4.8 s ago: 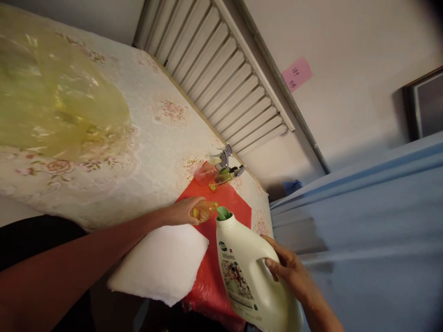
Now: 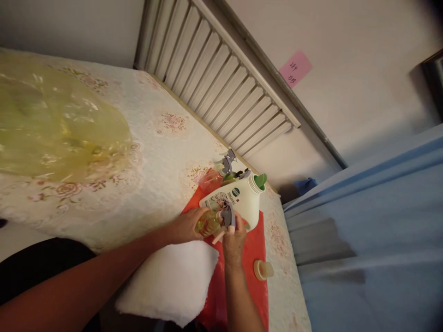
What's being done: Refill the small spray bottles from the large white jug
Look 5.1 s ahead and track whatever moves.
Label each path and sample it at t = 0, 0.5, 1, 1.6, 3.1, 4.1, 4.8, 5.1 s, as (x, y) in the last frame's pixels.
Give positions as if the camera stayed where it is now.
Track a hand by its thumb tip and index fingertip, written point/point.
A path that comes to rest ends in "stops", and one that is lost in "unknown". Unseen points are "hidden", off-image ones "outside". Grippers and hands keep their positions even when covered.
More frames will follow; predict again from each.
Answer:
yellow spray bottle: (208, 223) (207, 224) (207, 224) hidden (220, 230) (293, 245) (274, 214) (270, 212)
gray spray head with peach trigger: (228, 219) (225, 216) (225, 216) (224, 210) (247, 216) (305, 229) (281, 202) (277, 199)
right hand: (225, 221)/(224, 212) (219, 215)/(225, 218) (218, 217)/(220, 213) (215, 215)/(220, 212) (222, 234)/(228, 223) (290, 241)/(291, 236) (271, 211)/(273, 211) (268, 208)/(270, 209)

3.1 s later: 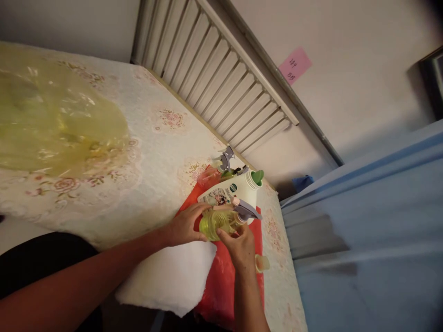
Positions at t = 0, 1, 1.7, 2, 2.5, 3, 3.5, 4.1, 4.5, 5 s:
yellow spray bottle: (217, 224) (283, 238) (267, 210) stops
gray spray head with peach trigger: (244, 210) (301, 224) (279, 199) (275, 196) stops
orange spray bottle: hidden hidden (239, 182) (239, 182) (239, 182) hidden hidden hidden (243, 186) (249, 194)
left hand: (208, 236)/(214, 208) (199, 229)/(199, 230) (191, 232)/(195, 225) (191, 230)/(194, 223) (196, 229)/(199, 225) (197, 231)/(197, 232) (195, 233)/(196, 234) (193, 231)/(195, 233) (192, 229)/(196, 227) (190, 230)/(194, 226)
right hand: (220, 228)/(226, 218) (286, 235)/(288, 231) (268, 207)/(271, 207) (266, 204)/(267, 205) (269, 207)/(272, 205) (252, 233)/(249, 226) (250, 235)/(248, 224) (256, 203)/(252, 198) (241, 187)/(243, 180) (233, 177)/(233, 175)

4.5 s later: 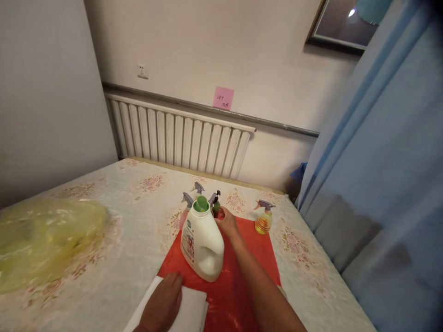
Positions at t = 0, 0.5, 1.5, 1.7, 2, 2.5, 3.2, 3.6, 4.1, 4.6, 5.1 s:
orange spray bottle: (217, 215) (224, 221) (241, 235) (246, 252) (238, 286) (217, 314) (211, 324) stops
gray spray head with pale green trigger: (213, 198) (212, 199) (255, 214) (262, 226) (260, 258) (238, 289) (229, 302) stops
left hand: (177, 287)/(184, 283) (178, 289)/(183, 282) (178, 285)/(182, 288) (179, 286)/(183, 287) (178, 286)/(182, 290) stops
right hand: (213, 218)/(215, 209) (205, 211)/(206, 209) (247, 223)/(247, 222) (252, 240)/(252, 235) (247, 275)/(246, 263) (228, 308)/(228, 294) (220, 319)/(220, 311) stops

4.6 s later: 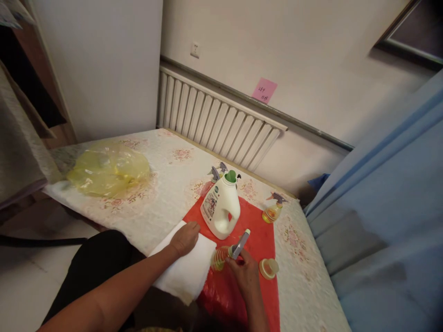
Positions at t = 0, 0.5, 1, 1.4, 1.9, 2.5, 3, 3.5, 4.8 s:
orange spray bottle: (221, 258) (220, 258) (220, 259) (220, 258) (225, 259) (230, 259) (230, 263) (230, 262) (198, 211)
gray spray head with pale green trigger: (240, 244) (240, 244) (240, 244) (241, 244) (240, 243) (252, 240) (256, 242) (260, 244) (241, 235)
left hand: (196, 232)/(198, 235) (196, 232)/(198, 236) (197, 232)/(198, 236) (200, 235)/(203, 235) (229, 274)/(232, 246) (228, 274)/(233, 249) (227, 277)/(234, 255) (227, 277)/(232, 255) (200, 216)/(201, 200)
right hand: (228, 257)/(229, 253) (228, 257)/(229, 252) (228, 257)/(228, 253) (229, 256)/(229, 250) (229, 257)/(230, 248) (243, 247)/(243, 247) (246, 249)/(246, 246) (250, 253)/(250, 247) (242, 236)/(240, 238)

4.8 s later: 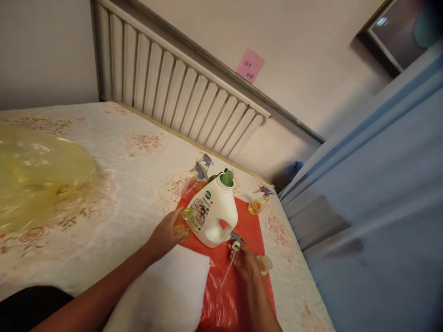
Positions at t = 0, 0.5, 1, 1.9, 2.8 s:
large white jug: (213, 211) (213, 211) (220, 215) (238, 225) (245, 274)
orange spray bottle: (182, 223) (186, 223) (186, 224) (187, 225) (191, 226)
left hand: (186, 230)/(185, 208) (188, 235)/(189, 210) (184, 238)/(186, 213) (184, 240)/(186, 215) (189, 242)/(191, 214)
right hand: (238, 242)/(235, 244) (239, 231)/(244, 222) unknown

